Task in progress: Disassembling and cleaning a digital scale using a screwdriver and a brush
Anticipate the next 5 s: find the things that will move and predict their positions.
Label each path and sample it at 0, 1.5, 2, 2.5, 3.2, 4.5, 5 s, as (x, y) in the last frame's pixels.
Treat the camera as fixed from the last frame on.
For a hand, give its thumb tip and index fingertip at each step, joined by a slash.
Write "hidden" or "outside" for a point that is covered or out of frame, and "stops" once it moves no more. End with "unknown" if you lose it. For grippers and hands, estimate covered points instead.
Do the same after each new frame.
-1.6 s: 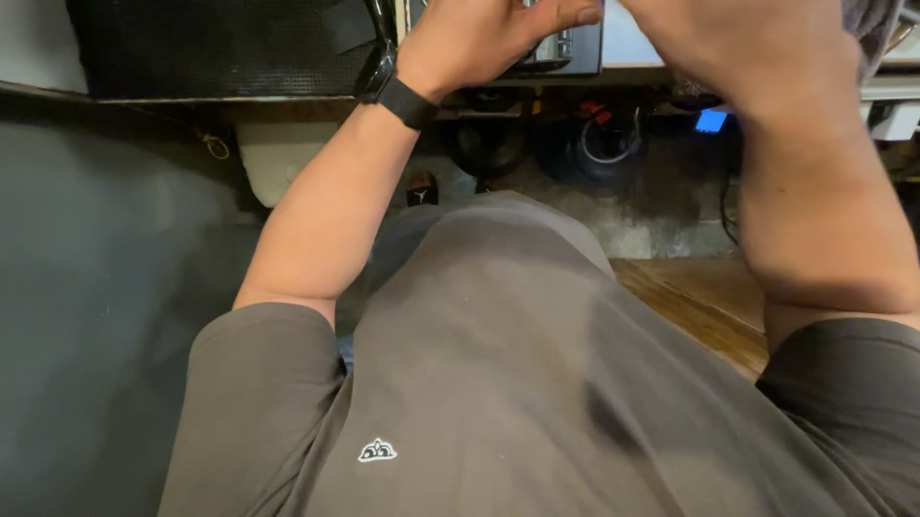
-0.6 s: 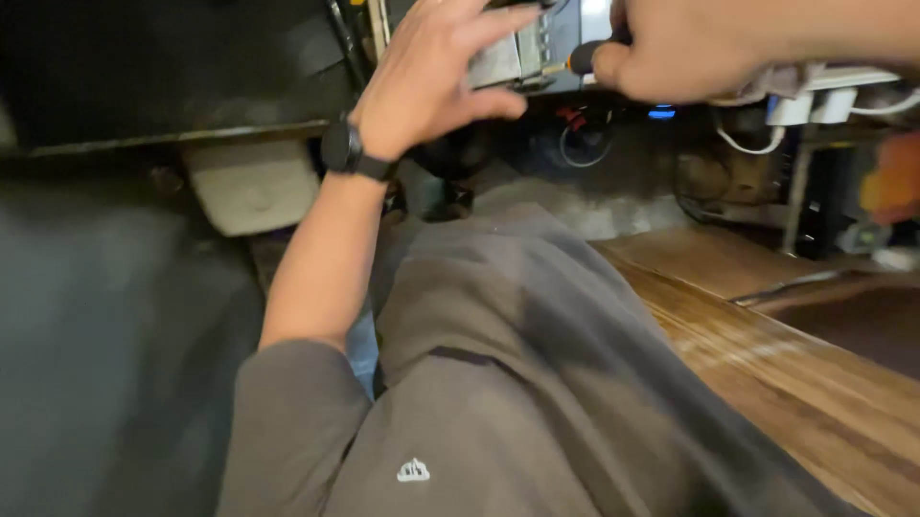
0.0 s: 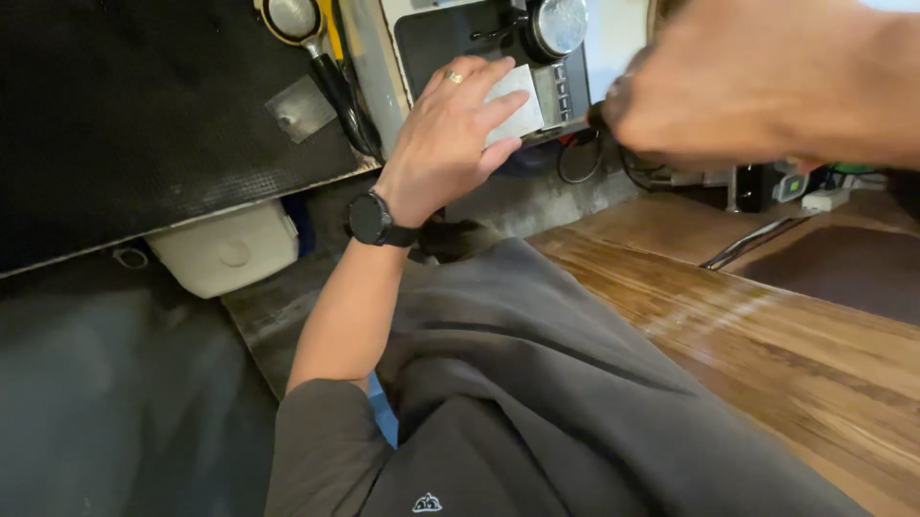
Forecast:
small black digital scale with steel plate: (520, 101) (561, 116) (556, 105) (545, 108) (546, 126) (530, 111) (526, 114)
orange and black screwdriver: (601, 115) (602, 122) (604, 90) (616, 70) (603, 87) hidden hidden
left hand: (514, 143)/(522, 95) (619, 151)/(582, 126) (614, 127)/(600, 112) (599, 123)/(603, 103) (596, 133)/(587, 118) (574, 114)/(566, 101) (566, 109)/(559, 90)
right hand: (758, 99)/(731, 111) (620, 145)/(655, 126) (601, 119)/(624, 85) (569, 95)/(599, 92) (555, 119)/(619, 125) unknown

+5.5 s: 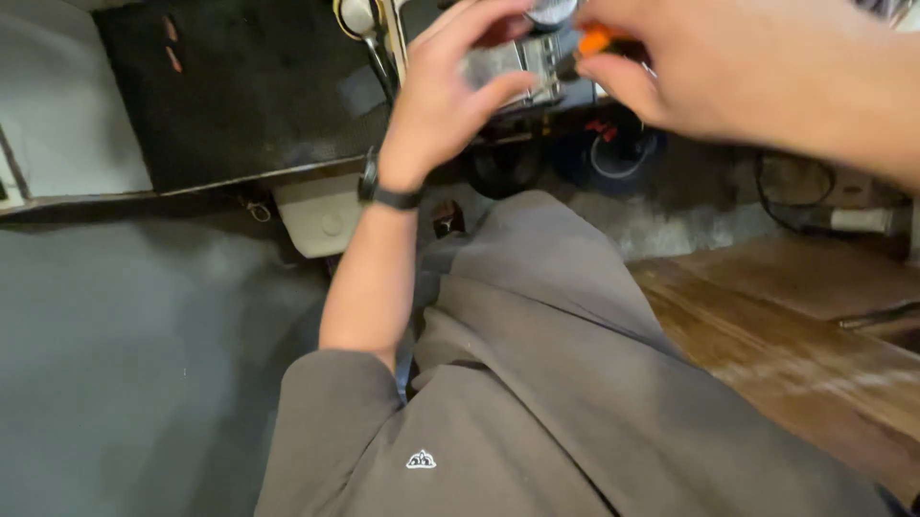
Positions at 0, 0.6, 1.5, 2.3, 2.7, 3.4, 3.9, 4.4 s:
small black digital scale with steel plate: (510, 69) (510, 69) (510, 69) (510, 69) (533, 78) (581, 56) (576, 41) (601, 36)
orange and black screwdriver: (592, 42) (628, 53) (605, 14) (626, 7) (677, 58) outside (678, 20) (678, 20)
left hand: (534, 77)/(523, 11) (509, 109)/(503, 97) (479, 68)/(455, 23) (454, 41)/(454, 33) (519, 138)/(517, 57) (555, 99)/(544, 64) (538, 63)/(539, 49) (571, 65)/(568, 25)
right hand: (606, 72)/(620, 54) (662, 51)/(656, 18) outside (678, 6)/outside (682, 94)/(698, 91) outside/(713, 3) (625, 43)/(620, 38) (586, 63)/(593, 27)

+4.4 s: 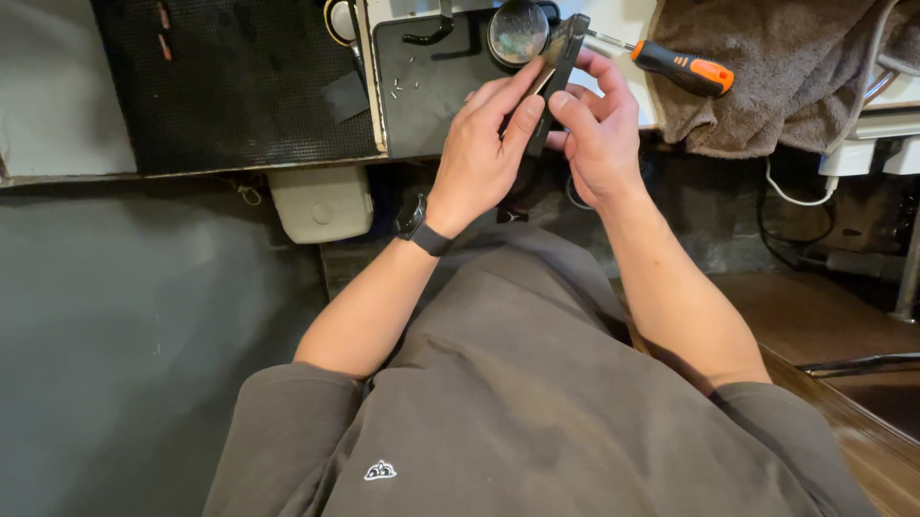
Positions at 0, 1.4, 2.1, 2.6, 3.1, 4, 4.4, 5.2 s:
small black digital scale with steel plate: (555, 83) (551, 93) (548, 96) (530, 124) (539, 120) (546, 18) outside outside
left hand: (534, 102)/(537, 59) (536, 161)/(515, 169) (554, 129)/(541, 50) (522, 123)/(545, 66) (524, 110)/(529, 45) (544, 57)/outside outside (557, 88)/outside
right hand: (557, 96)/(570, 58) (545, 138)/(560, 80) (548, 143)/(568, 70) (549, 153)/(558, 89) (556, 140)/(553, 77) (590, 90)/(552, 54) (631, 92)/(629, 7) (606, 134)/(576, 78)

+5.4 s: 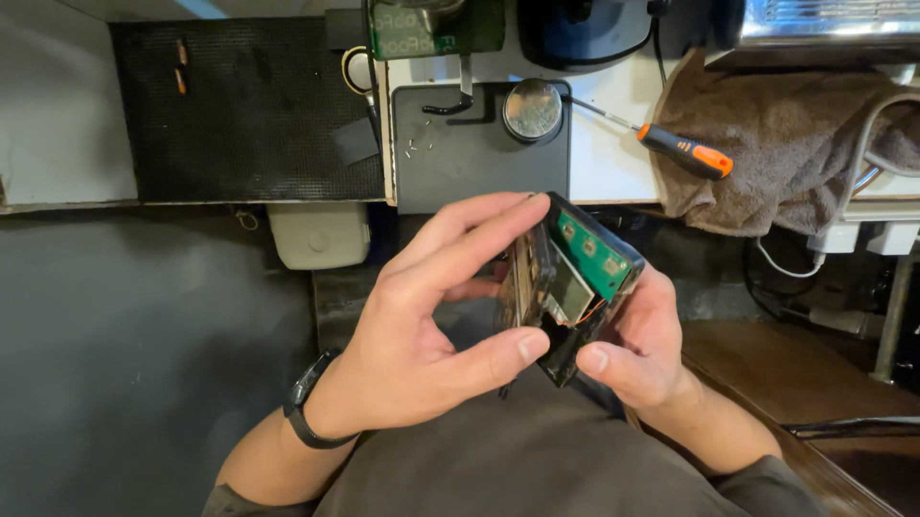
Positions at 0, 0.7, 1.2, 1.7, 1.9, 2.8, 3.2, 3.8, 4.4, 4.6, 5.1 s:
small black digital scale with steel plate: (566, 289) (560, 355) (527, 311) (435, 244) (348, 238) (101, 208) (150, 190) (142, 205) (175, 239) (176, 252) (190, 277)
yellow-handled paintbrush: hidden hidden hidden hidden hidden hidden hidden hidden (536, 199) (454, 252) (443, 305)
left hand: (540, 338)/(540, 211) (515, 459)/(511, 299) (480, 376)/(484, 240) (419, 281)/(409, 203) (312, 276)/(322, 213) (105, 235)/(129, 192) (148, 226)/(164, 165) (140, 244)/(142, 178) (191, 273)/(183, 208) (197, 283)/(189, 213) (204, 318)/(187, 248)
right hand: (588, 350)/(568, 247) (591, 431)/(576, 293) (559, 388)/(547, 252) (434, 314)/(470, 204) (348, 308)/(395, 204) (259, 235)/(264, 216) (345, 217)/(356, 222) (393, 229)/(406, 235) (531, 242)/(517, 217) (494, 235)/(489, 244) (466, 310)/(469, 311)

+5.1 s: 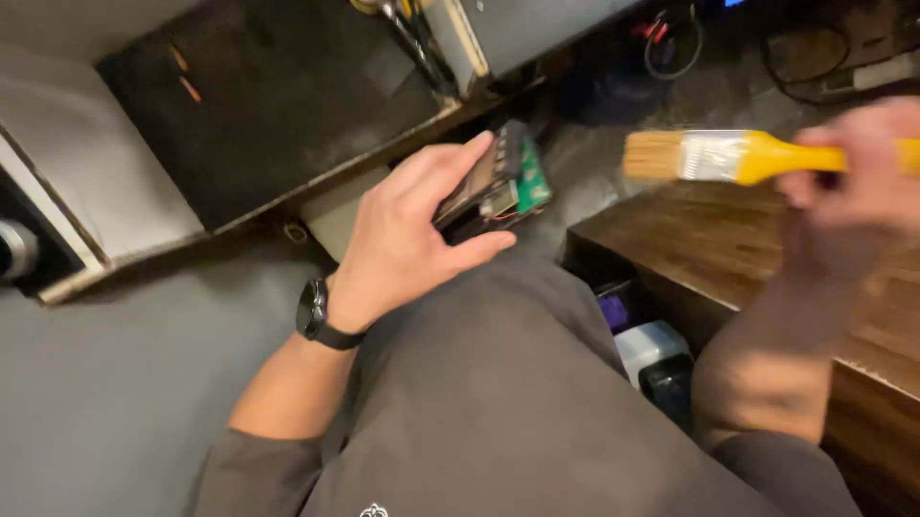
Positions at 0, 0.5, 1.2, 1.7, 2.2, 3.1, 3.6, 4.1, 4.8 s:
small black digital scale with steel plate: (489, 184) (522, 202) (532, 203) (540, 203) (530, 217) (500, 164) (498, 179) (339, 122) (257, 85)
yellow-handled paintbrush: (762, 157) (728, 140) (735, 269) (759, 223) (815, 189) (661, 182) (554, 186) (385, 91) (298, 68)
left hand: (508, 238)/(486, 141) (524, 255)/(509, 160) (543, 262)/(523, 161) (547, 258)/(524, 164) (549, 264)/(554, 199) (539, 193)/(490, 103) (503, 214)/(475, 127) (359, 185)/(307, 110) (253, 102)/(237, 75)
right hand: (819, 143)/(817, 146) (821, 123)/(783, 164) (799, 222)/(813, 256) (875, 256)/(847, 249) outside/(905, 225) (616, 238)/(620, 227) (502, 229)/(540, 223) (369, 140)/(382, 122) (277, 79)/(284, 68)

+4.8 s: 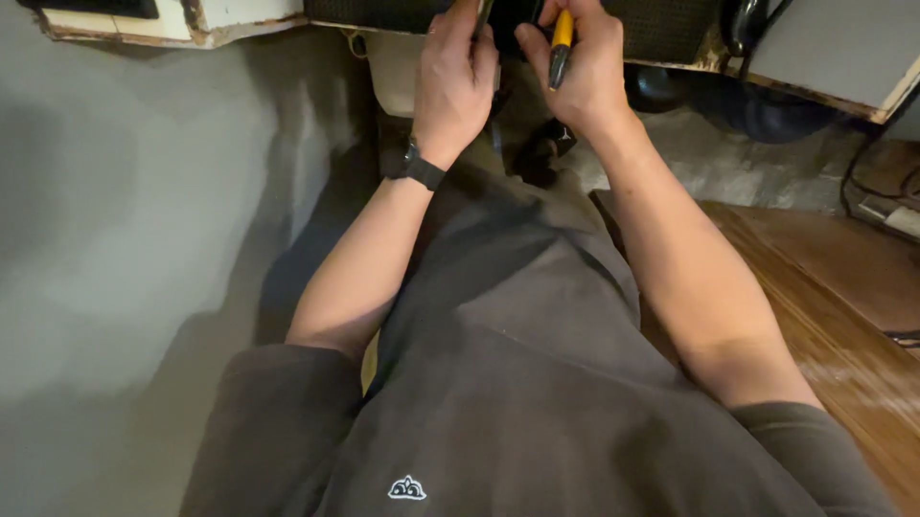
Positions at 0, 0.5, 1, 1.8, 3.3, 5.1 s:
small black digital scale with steel plate: (503, 17) (517, 33) (521, 43) stops
yellow-handled paintbrush: (562, 29) (603, 37) (595, 46) (583, 61) (623, 88) hidden
left hand: (484, 32)/outside (498, 56)/outside (493, 61)/(506, 10) (511, 76)/(507, 5) (534, 68)/(516, 6) (527, 83)/(498, 28)
right hand: (528, 24)/(547, 20) (637, 36)/(625, 60) unknown

